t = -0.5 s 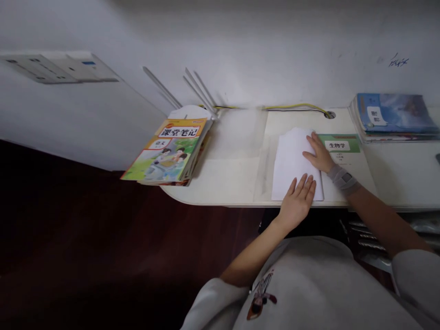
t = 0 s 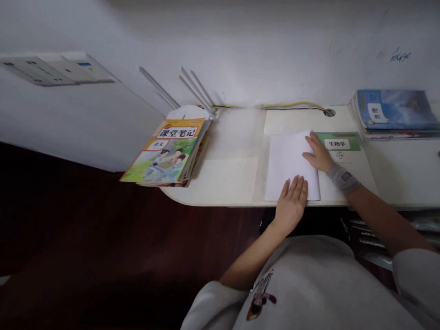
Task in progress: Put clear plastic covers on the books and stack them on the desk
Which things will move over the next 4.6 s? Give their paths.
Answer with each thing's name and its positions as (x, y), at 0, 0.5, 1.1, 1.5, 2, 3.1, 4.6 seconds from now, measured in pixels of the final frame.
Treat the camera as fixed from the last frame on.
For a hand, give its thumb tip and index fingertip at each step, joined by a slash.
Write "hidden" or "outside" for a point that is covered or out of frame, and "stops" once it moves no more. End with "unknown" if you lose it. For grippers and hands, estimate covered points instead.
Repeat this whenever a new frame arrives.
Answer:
green biology textbook: (318, 166) (318, 166) (318, 165) (318, 166) (315, 165) (318, 170) (328, 165)
clear plastic book cover: (314, 167) (314, 167) (314, 167) (314, 167) (314, 167) (314, 171) (334, 166)
left hand: (302, 196)/(306, 183) (310, 194)/(316, 180) (308, 194)/(314, 180) (310, 194)/(314, 181) (303, 193)/(309, 180) (255, 180)/(251, 163) (298, 147)/(293, 158)
right hand: (304, 154)/(303, 137) (302, 154)/(301, 139) (302, 155)/(303, 139) (302, 158)/(301, 143) (300, 157)/(301, 142) (290, 203)/(294, 176) (367, 142)/(364, 139)

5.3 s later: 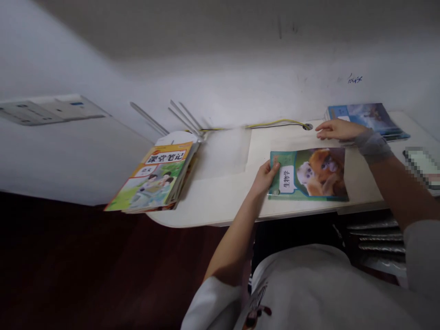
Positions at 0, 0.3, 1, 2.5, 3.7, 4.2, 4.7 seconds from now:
green biology textbook: (307, 174) (307, 175) (307, 174) (306, 175) (296, 171) (296, 174) (297, 175)
clear plastic book cover: (309, 168) (306, 167) (307, 172) (311, 175) (299, 172) (298, 175) (300, 176)
left hand: (280, 164)/(281, 165) (280, 164)/(281, 166) (281, 164)/(282, 169) (276, 154)/(275, 155) (294, 170)/(284, 159) (290, 174)/(285, 162) (292, 170)/(282, 159)
right hand: (315, 137)/(314, 136) (277, 131)/(284, 140) (284, 153)/(287, 153) (336, 152)/(335, 156) (322, 146)/(317, 145) (290, 176)/(288, 166) (305, 170)/(305, 164)

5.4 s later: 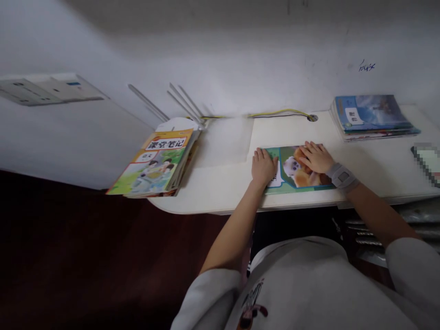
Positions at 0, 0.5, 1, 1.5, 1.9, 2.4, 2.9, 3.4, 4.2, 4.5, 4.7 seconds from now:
left hand: (276, 159)/(263, 150) (303, 166)/(299, 152) (274, 158)/(266, 149) (260, 150)/(260, 146) (268, 147)/(267, 140) (267, 147)/(266, 147) (270, 144)/(275, 138) (285, 139)/(285, 144) (283, 138)/(281, 146) (282, 141)/(281, 146) (283, 145)/(282, 150)
right hand: (300, 159)/(300, 147) (295, 152)/(293, 145) (305, 157)/(305, 145) (305, 155)/(307, 145) (305, 150)/(303, 145) (312, 148)/(307, 147) (312, 140)/(315, 146) (303, 139)/(300, 140) (314, 137)/(320, 143) (314, 135)/(330, 140) (312, 141)/(326, 144)

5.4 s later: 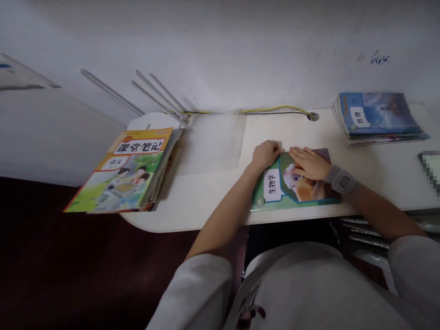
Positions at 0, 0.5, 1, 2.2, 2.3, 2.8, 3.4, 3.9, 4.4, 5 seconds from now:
green biology textbook: (294, 179) (295, 180) (298, 182) (301, 188) (300, 188) (340, 165) (372, 117) (368, 116) (376, 117) (376, 117)
clear plastic book cover: (296, 179) (297, 180) (301, 183) (304, 189) (304, 189) (344, 166) (375, 117) (370, 115) (377, 117) (377, 117)
left hand: (280, 150)/(277, 153) (266, 149)/(264, 151) (265, 146)/(262, 155) (261, 171)/(255, 174) (263, 167)/(256, 173) (294, 146)/(284, 148) (340, 109)/(336, 95) (339, 110)/(335, 103) (302, 130)/(304, 124) (198, 172)/(188, 169)
right hand: (291, 170)/(288, 154) (307, 166)/(306, 150) (307, 166)/(305, 150) (305, 166)/(303, 150) (305, 166)/(303, 150) (365, 142)/(357, 132) (397, 106)/(392, 108) (386, 107)/(388, 107) (386, 95)/(386, 84) (316, 170)/(314, 158)

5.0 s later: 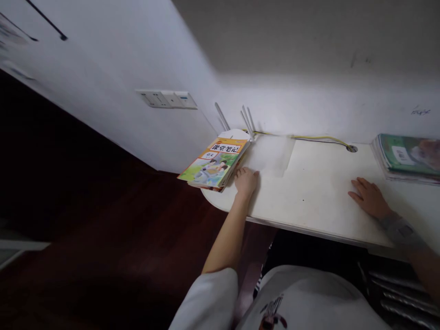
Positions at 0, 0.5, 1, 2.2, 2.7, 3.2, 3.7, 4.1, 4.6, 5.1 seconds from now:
clear plastic book cover: (268, 156) (273, 160) (346, 195) (325, 190) (334, 192) stops
yellow Chinese class notes book: (215, 162) (215, 162) (215, 162) (215, 162) (216, 162) (216, 134) (308, 182) (299, 187) (301, 187) (307, 184)
left hand: (256, 172)/(249, 169) (282, 166)/(284, 159) (373, 258)/(381, 258) (335, 230)/(333, 202) (240, 161)/(230, 156) (207, 132)/(207, 137) (299, 169)/(300, 160) (283, 178)/(284, 180) (287, 187)/(280, 180) (330, 218)/(322, 177)
right hand: (351, 193)/(350, 183) (337, 188)/(335, 174) (381, 183)/(375, 171) (338, 210)/(340, 195) (314, 229)/(312, 207) (319, 223)/(320, 200) (343, 222)/(342, 205) stops

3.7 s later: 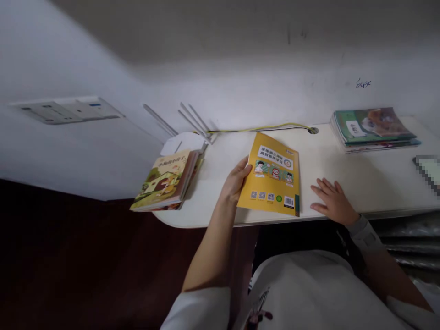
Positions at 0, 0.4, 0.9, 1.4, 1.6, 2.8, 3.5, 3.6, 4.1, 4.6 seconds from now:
yellow Chinese class notes book: (272, 176) (267, 181) (268, 181) (259, 181) (279, 176) (289, 180) (291, 181) stops
left hand: (255, 165)/(257, 155) (246, 177)/(249, 179) (252, 186)/(245, 179) (290, 210)/(276, 170) (306, 195)/(316, 177) (327, 199)/(331, 188) (320, 205)/(326, 195) (314, 205)/(322, 194) (317, 203)/(326, 195) (318, 204)/(327, 193)
right hand: (312, 205)/(311, 188) (314, 205)/(312, 189) (314, 205)/(312, 190) (315, 204)/(312, 190) (325, 194)/(326, 182) (336, 191)/(335, 176) (333, 192)/(330, 182) stops

